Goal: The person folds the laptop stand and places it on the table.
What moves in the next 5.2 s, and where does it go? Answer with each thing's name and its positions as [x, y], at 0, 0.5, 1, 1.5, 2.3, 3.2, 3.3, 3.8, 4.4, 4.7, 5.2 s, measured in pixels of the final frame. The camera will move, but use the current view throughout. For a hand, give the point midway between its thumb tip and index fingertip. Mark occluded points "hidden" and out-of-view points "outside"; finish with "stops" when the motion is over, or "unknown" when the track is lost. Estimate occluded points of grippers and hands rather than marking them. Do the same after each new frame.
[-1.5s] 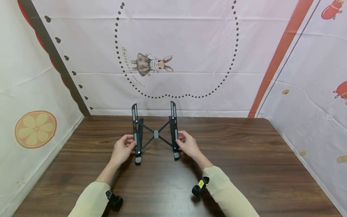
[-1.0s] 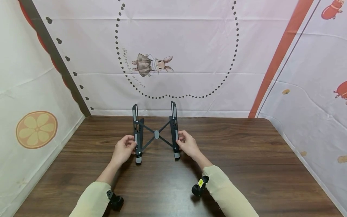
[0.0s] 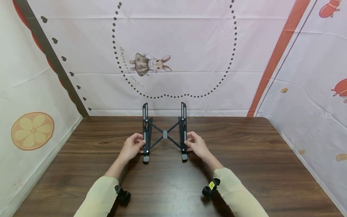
black folding laptop stand: [165, 134] [171, 134] [176, 134] [180, 134] [180, 134] [181, 134] [181, 134] [179, 132] [179, 131] stops
left hand: [142, 140] [147, 140] [153, 140] [157, 140] [158, 140] [159, 140] [159, 140] [160, 140] [162, 141] stops
right hand: [183, 139] [188, 140] [194, 140] [198, 140] [199, 140] [198, 140] [198, 140] [194, 141] [191, 141] [189, 141] [187, 141]

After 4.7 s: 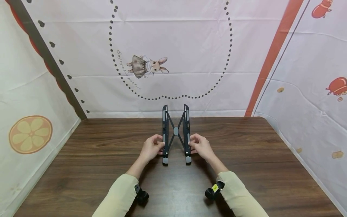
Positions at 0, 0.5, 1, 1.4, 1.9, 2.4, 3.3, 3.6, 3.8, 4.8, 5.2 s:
left hand: [162, 142] [163, 142] [164, 142] [167, 142] [169, 142] [171, 142] [172, 142] [172, 141] [172, 141] [175, 153] [177, 157]
right hand: [187, 142] [185, 142] [183, 142] [181, 142] stops

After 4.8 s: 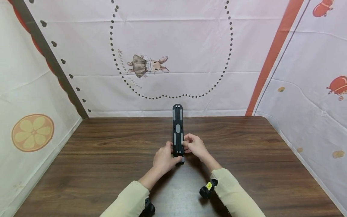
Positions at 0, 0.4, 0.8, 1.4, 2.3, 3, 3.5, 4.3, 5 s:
black folding laptop stand: [178, 130] [178, 129] [179, 129] [182, 129] [182, 130] [184, 131] [186, 132] [186, 133] [183, 133]
left hand: [175, 152] [177, 156] [177, 155] [175, 152] [167, 150] [166, 149] [166, 150] [168, 150] [161, 150]
right hand: [180, 142] [180, 142] [180, 142] [182, 143] [178, 143] [191, 126] [200, 114] [200, 115] [197, 116]

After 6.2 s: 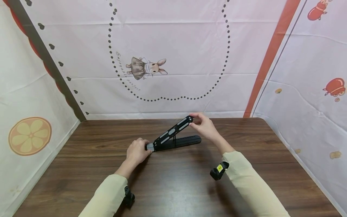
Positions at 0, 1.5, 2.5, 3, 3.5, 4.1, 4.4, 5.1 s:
left hand: [148, 148] [141, 141] [143, 138] [143, 137] [143, 136] [144, 135] [148, 135] [152, 134]
right hand: [188, 119] [182, 121] [185, 123] [187, 133] [188, 140] [188, 141] [188, 141] [188, 146]

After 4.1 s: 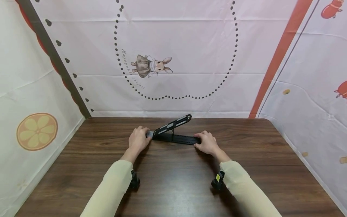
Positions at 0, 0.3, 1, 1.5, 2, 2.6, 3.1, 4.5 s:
black folding laptop stand: [172, 131] [172, 131] [172, 133] [172, 133] [173, 135] [174, 137] [175, 138] [175, 139]
left hand: [148, 134] [152, 133] [156, 133] [156, 133] [158, 132] [161, 131] [164, 130] [167, 129]
right hand: [192, 141] [192, 141] [192, 146] [192, 148] [192, 154] [191, 160] [190, 165] [184, 166]

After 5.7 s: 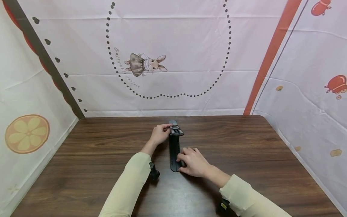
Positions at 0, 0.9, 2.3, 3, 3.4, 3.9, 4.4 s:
left hand: [169, 126] [168, 126] [168, 137] stops
right hand: [176, 167] [175, 166] [180, 137] [176, 139] stops

